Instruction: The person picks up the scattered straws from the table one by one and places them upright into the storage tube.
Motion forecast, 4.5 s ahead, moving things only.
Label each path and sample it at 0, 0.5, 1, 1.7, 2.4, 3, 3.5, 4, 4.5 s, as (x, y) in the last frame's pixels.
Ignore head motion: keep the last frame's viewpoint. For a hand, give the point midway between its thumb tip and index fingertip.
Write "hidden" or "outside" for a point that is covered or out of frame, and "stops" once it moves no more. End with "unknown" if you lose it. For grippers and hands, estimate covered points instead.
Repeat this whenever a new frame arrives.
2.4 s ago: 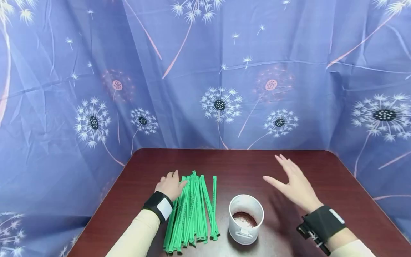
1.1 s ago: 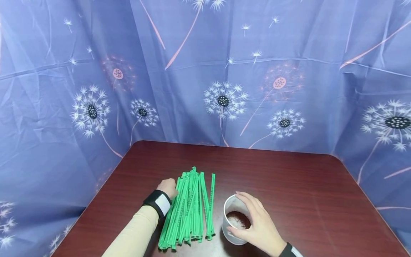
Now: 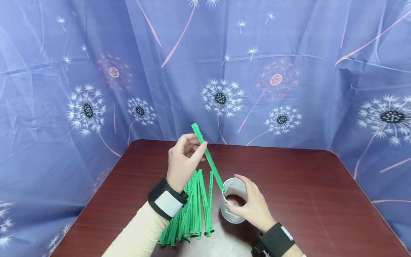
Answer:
green wrapped straw: (209, 157) (223, 176) (222, 181) (231, 179) stops
pair of green wrapped straws: hidden hidden hidden hidden hidden (170, 205) (180, 186) (195, 174) (204, 163)
left hand: (207, 143) (222, 165) (221, 173) (203, 178) (176, 189) (175, 189) (186, 172) (197, 159) (198, 150)

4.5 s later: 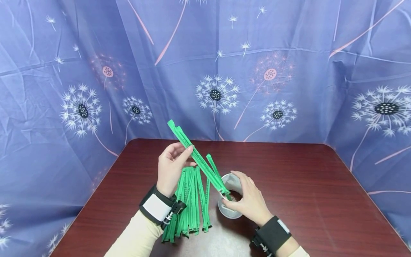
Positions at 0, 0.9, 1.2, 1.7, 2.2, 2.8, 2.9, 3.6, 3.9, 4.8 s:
pair of green wrapped straws: (199, 160) (208, 165) (214, 169) (219, 174) stops
left hand: (193, 148) (203, 159) (210, 164) (217, 170) (221, 176) (213, 177) (207, 177) (176, 178) (175, 181) (178, 177)

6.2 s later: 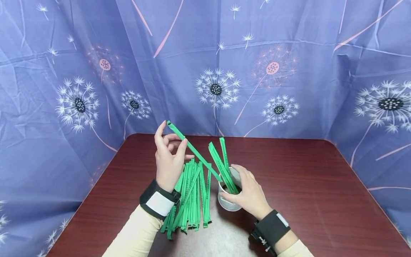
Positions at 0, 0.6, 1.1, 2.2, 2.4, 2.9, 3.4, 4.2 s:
green wrapped straw: (195, 151) (208, 163) (215, 169) (219, 170) stops
green wrapped straw: hidden hidden (156, 197) (156, 197) (156, 197) (164, 198) (171, 198) (173, 189)
left hand: (179, 131) (194, 142) (206, 152) (209, 159) (204, 161) (184, 174) (175, 179) (180, 172)

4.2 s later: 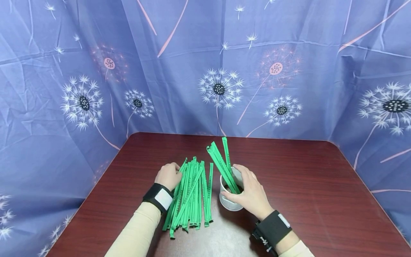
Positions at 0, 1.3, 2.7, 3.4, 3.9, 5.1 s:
green wrapped straw: (175, 188) (209, 161) (220, 170) stops
green wrapped straw: hidden hidden hidden (179, 200) (179, 185) (213, 166)
left hand: (182, 171) (201, 148) (203, 179) (181, 195) (183, 174) (216, 170)

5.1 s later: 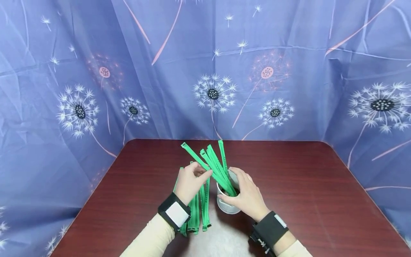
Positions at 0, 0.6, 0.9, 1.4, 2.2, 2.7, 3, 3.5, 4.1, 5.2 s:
green wrapped straw: (208, 168) (218, 174) (217, 172) (217, 172) (217, 172) (217, 172) (217, 172) hidden hidden hidden
green wrapped straw: hidden hidden hidden (174, 203) (176, 196) (188, 166) (194, 160) (211, 172) (215, 175) (215, 174)
left hand: (212, 173) (220, 179) (221, 180) (183, 185) (181, 185) (190, 161) (195, 157) (214, 175) (219, 181) (191, 183)

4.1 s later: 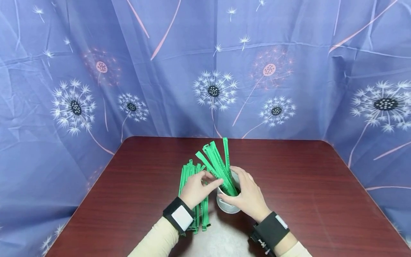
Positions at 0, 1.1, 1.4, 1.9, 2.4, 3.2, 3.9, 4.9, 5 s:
green wrapped straw: hidden (186, 196) (181, 168) (195, 158) (197, 158) (209, 166) (219, 174) hidden hidden
green wrapped straw: hidden hidden hidden hidden hidden hidden (180, 198) (176, 193) (177, 183)
left hand: (219, 180) (190, 182) (184, 159) (193, 153) (198, 155) (209, 167) (219, 179) (182, 180) (182, 173)

